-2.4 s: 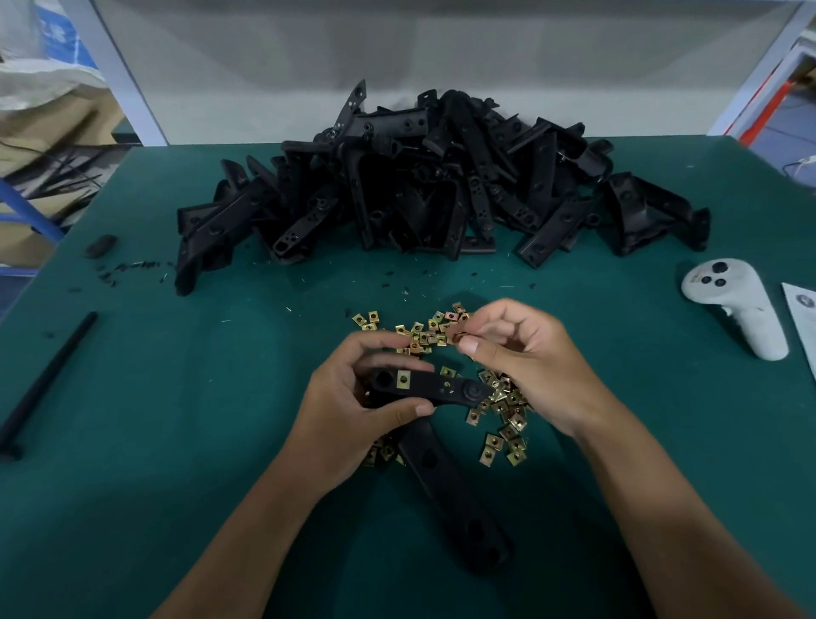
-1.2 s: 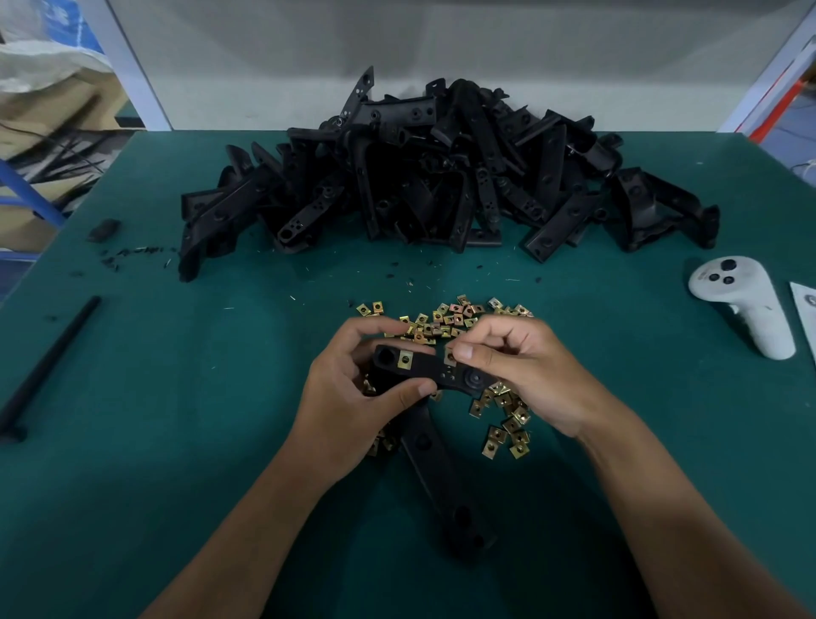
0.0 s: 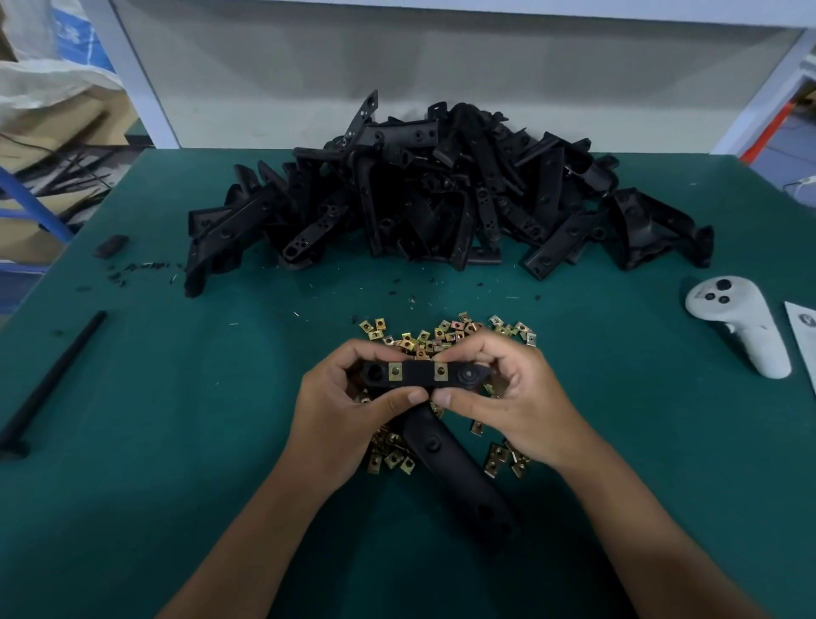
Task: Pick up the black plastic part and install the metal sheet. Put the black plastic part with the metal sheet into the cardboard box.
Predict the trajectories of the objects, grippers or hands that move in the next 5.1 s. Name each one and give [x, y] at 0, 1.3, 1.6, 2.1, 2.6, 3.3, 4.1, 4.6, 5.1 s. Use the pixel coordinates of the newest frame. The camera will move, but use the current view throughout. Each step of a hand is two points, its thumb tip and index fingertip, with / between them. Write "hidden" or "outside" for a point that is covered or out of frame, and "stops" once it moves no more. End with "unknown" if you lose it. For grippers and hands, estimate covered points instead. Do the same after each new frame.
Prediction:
black plastic bracket: [440, 444] outside hidden hidden hidden hidden hidden hidden hidden
black plastic bracket: hidden hidden hidden hidden hidden [539, 207] [430, 457] [436, 460] [443, 459]
brass metal clip: [441, 371] outside hidden hidden hidden hidden hidden hidden hidden
brass metal clip: hidden hidden hidden hidden hidden hidden hidden [480, 348] [527, 331]
left hand: [422, 391]/[405, 359] outside outside/[802, 559] [310, 325]/[343, 367] [316, 310]/[358, 349] [314, 321]/[354, 357] [444, 407]/[428, 371] [447, 405]/[436, 359] [441, 397]/[428, 358]
right hand: [436, 389]/[439, 356] outside outside [464, 270]/[473, 241] [426, 247]/[436, 202] [581, 230]/[564, 227] [494, 403]/[498, 383] [484, 342]/[474, 343] [521, 319]/[513, 316]

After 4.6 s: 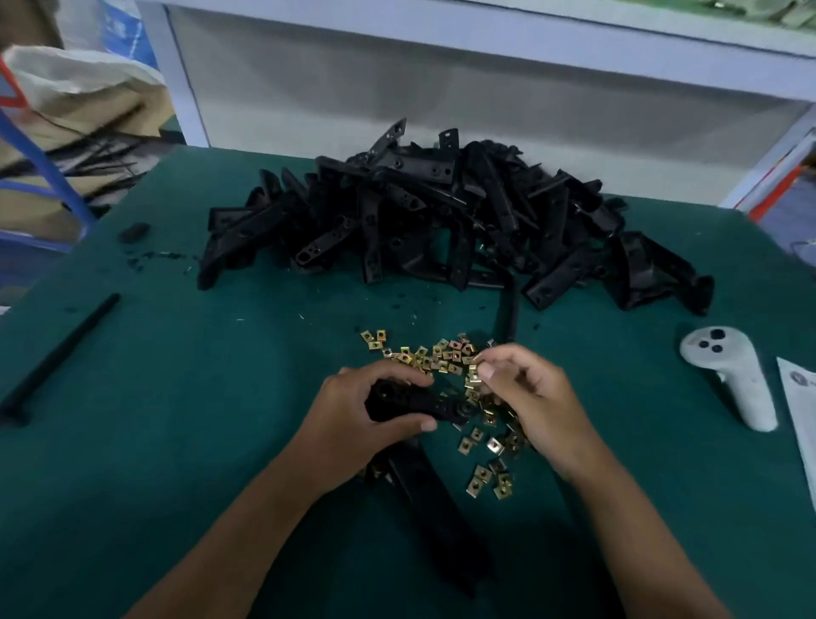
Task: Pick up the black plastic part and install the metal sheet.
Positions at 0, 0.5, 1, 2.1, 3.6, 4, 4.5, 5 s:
black plastic bracket: [421, 475] [428, 475] [455, 472] [448, 501] [443, 507] [450, 504] [445, 470] [437, 483]
brass metal clip: [474, 371] [521, 359] [517, 357] [449, 403] [447, 408] [443, 419] [423, 391] [408, 405]
brass metal clip: hidden hidden hidden hidden hidden hidden [511, 378] [486, 373]
left hand: [438, 422]/[431, 377] [433, 414]/[424, 375] [428, 412]/[428, 381] [443, 438]/[441, 392] [445, 437]/[447, 390] [444, 436]/[443, 405] [425, 406]/[425, 380] [440, 431]/[436, 395]
right hand: [480, 365]/[470, 365] [517, 347]/[510, 344] [512, 358]/[537, 362] [457, 402]/[464, 402] [450, 398]/[462, 410] [463, 380]/[450, 410] [499, 398]/[489, 354] [487, 378]/[474, 368]

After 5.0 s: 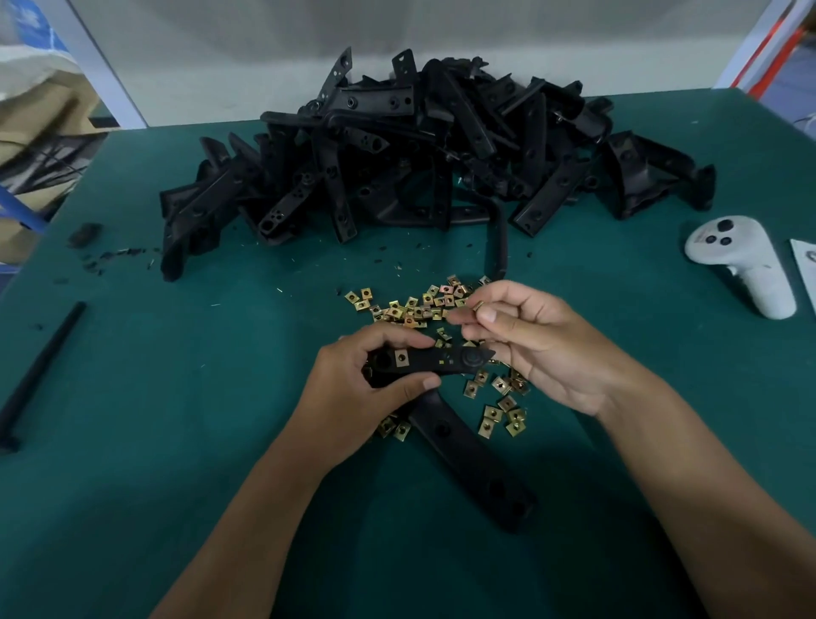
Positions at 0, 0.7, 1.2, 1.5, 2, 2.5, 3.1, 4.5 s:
black plastic bracket: [445, 430] [449, 433] [450, 433] [451, 436] [450, 435] [444, 428] [432, 420] [437, 435]
brass metal clip: [402, 357] [409, 360] [408, 360] [408, 360] [408, 360] [398, 359] [374, 349] [390, 359]
brass metal clip: [478, 309] [455, 336] [454, 336] [453, 341] [451, 344] [442, 341] hidden hidden
left hand: [439, 378]/[430, 342] [441, 376]/[436, 340] [442, 378]/[436, 346] [442, 379]/[437, 348] [440, 376]/[435, 346] [432, 371]/[437, 329] [410, 350]/[415, 330] [427, 373]/[429, 348]
right hand: [481, 314]/[465, 306] [459, 333]/[456, 333] [457, 332]/[454, 332] [457, 336]/[452, 337] [461, 330]/[457, 343] [440, 378]/[446, 337] [452, 372]/[442, 355] [480, 317]/[467, 284]

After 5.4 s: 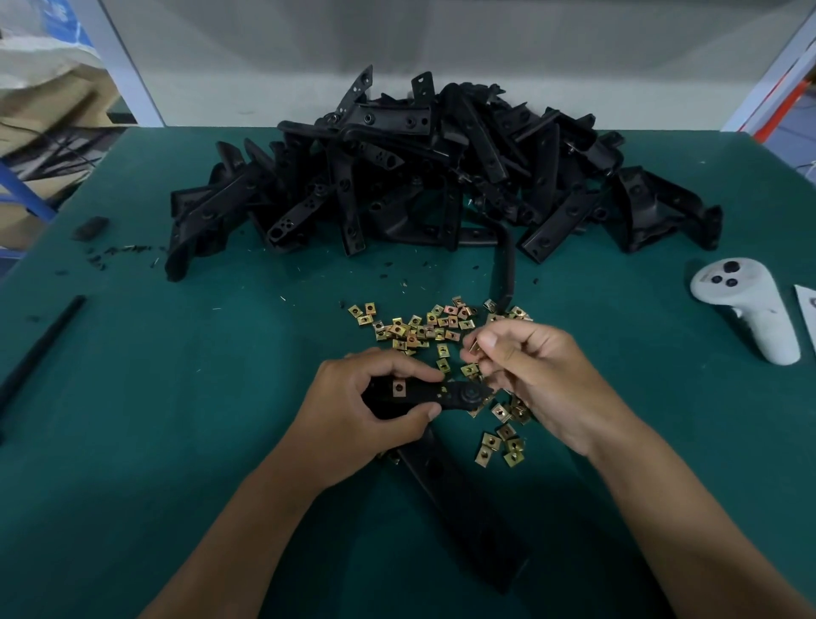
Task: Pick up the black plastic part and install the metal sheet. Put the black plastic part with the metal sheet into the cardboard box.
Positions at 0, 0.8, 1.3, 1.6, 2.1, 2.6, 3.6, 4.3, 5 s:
black plastic bracket: [436, 468] [447, 482] [446, 479] [442, 469] [443, 471] [443, 469] outside hidden hidden
black plastic bracket: [504, 251] [504, 251] [504, 251] [504, 251] [504, 251] [504, 251] [504, 251] [504, 251] [394, 400]
brass metal clip: [399, 387] [408, 401] [406, 397] [403, 390] [402, 393] [400, 391] outside hidden hidden
brass metal clip: [476, 346] [450, 383] [451, 383] [450, 380] [447, 386] [446, 390] outside hidden hidden
left hand: [438, 407]/[440, 373] [445, 421]/[435, 374] [443, 419]/[440, 372] [440, 410]/[442, 368] [439, 410]/[441, 374] [437, 407]/[439, 385] outside [336, 326]/[342, 378] [358, 333]/[332, 289]
right hand: [480, 335]/[460, 341] [455, 381]/[447, 379] [455, 370]/[449, 381] [452, 390]/[447, 373] [453, 407]/[446, 376] [447, 402]/[444, 382] outside [586, 367]/[576, 383] [429, 427]/[409, 387]

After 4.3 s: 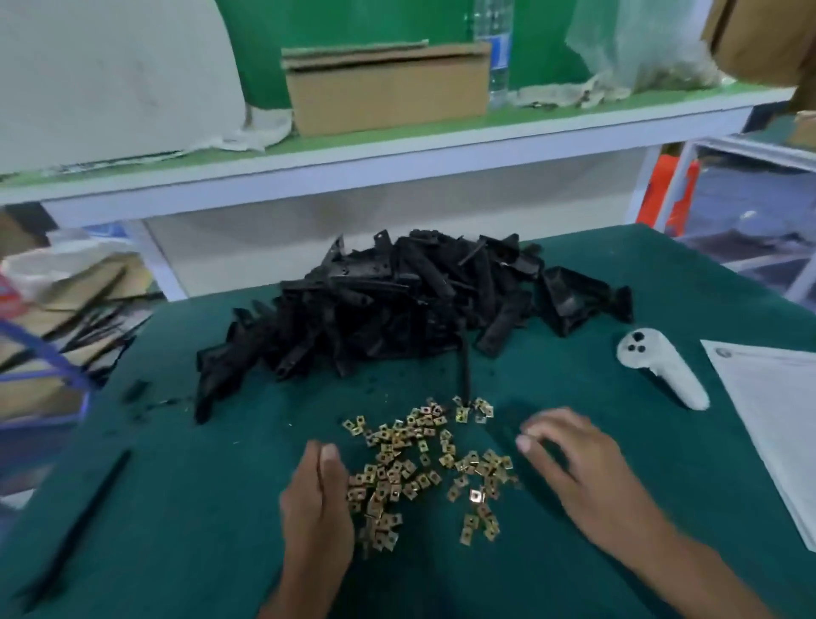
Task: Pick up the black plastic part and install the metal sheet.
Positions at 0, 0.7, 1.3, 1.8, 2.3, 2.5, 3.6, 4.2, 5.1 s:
black plastic bracket: [463, 355] [387, 495] [388, 520] [398, 524] [391, 547] [384, 549] [379, 544] [370, 552] [372, 559]
brass metal clip: hidden hidden hidden [436, 419] [385, 455] [382, 462] [385, 457] [382, 457] [413, 437]
left hand: [327, 439]/[337, 480] [344, 441]/[323, 410] [386, 475]/[380, 453] [387, 474]/[380, 451] [386, 463]/[385, 460] [388, 468]/[386, 469] [383, 465]/[386, 461] [377, 461]/[384, 460] [373, 455]/[381, 450]
right hand: [517, 437]/[518, 451] [404, 506]/[389, 478] [431, 436]/[428, 439] [443, 419]/[432, 405] [383, 455]/[382, 443] [380, 462]/[386, 450] [385, 465]/[395, 454] [391, 457]/[382, 423] [417, 429]/[396, 425]

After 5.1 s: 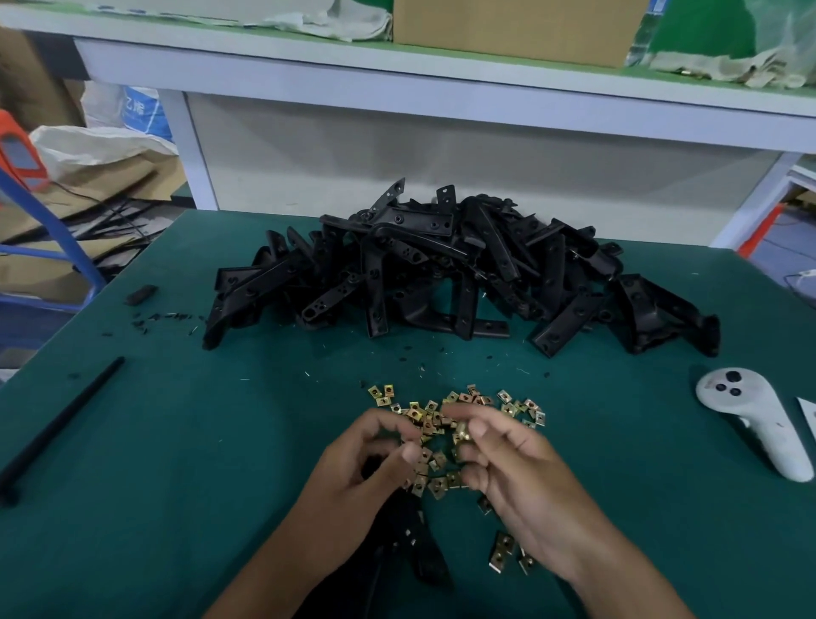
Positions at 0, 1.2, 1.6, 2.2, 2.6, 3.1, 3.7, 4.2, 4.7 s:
black plastic bracket: [376, 555] [432, 543] [426, 541] [425, 529] [423, 531] [436, 528] [424, 544] [428, 553] [426, 558]
brass metal clip: [462, 433] [444, 452] [448, 447] [440, 439] [433, 450] [422, 441] [401, 456] [404, 461] [406, 464]
brass metal clip: hidden hidden hidden [493, 456] [490, 455] [490, 429] [471, 430] [459, 449] [451, 460]
left hand: [421, 447]/[421, 438] [442, 484]/[436, 447] [438, 483]/[436, 443] [435, 469]/[429, 426] [430, 465]/[431, 438] [423, 460]/[424, 437] [442, 487]/[421, 420] [445, 497]/[421, 430] [450, 497]/[419, 427]
right hand: [469, 424]/[443, 413] [450, 444]/[436, 436] [457, 440]/[443, 429] [445, 467]/[434, 424] [433, 481]/[435, 436] [486, 439]/[472, 396] [471, 434]/[463, 422] [465, 440]/[454, 426] [457, 453]/[446, 437]

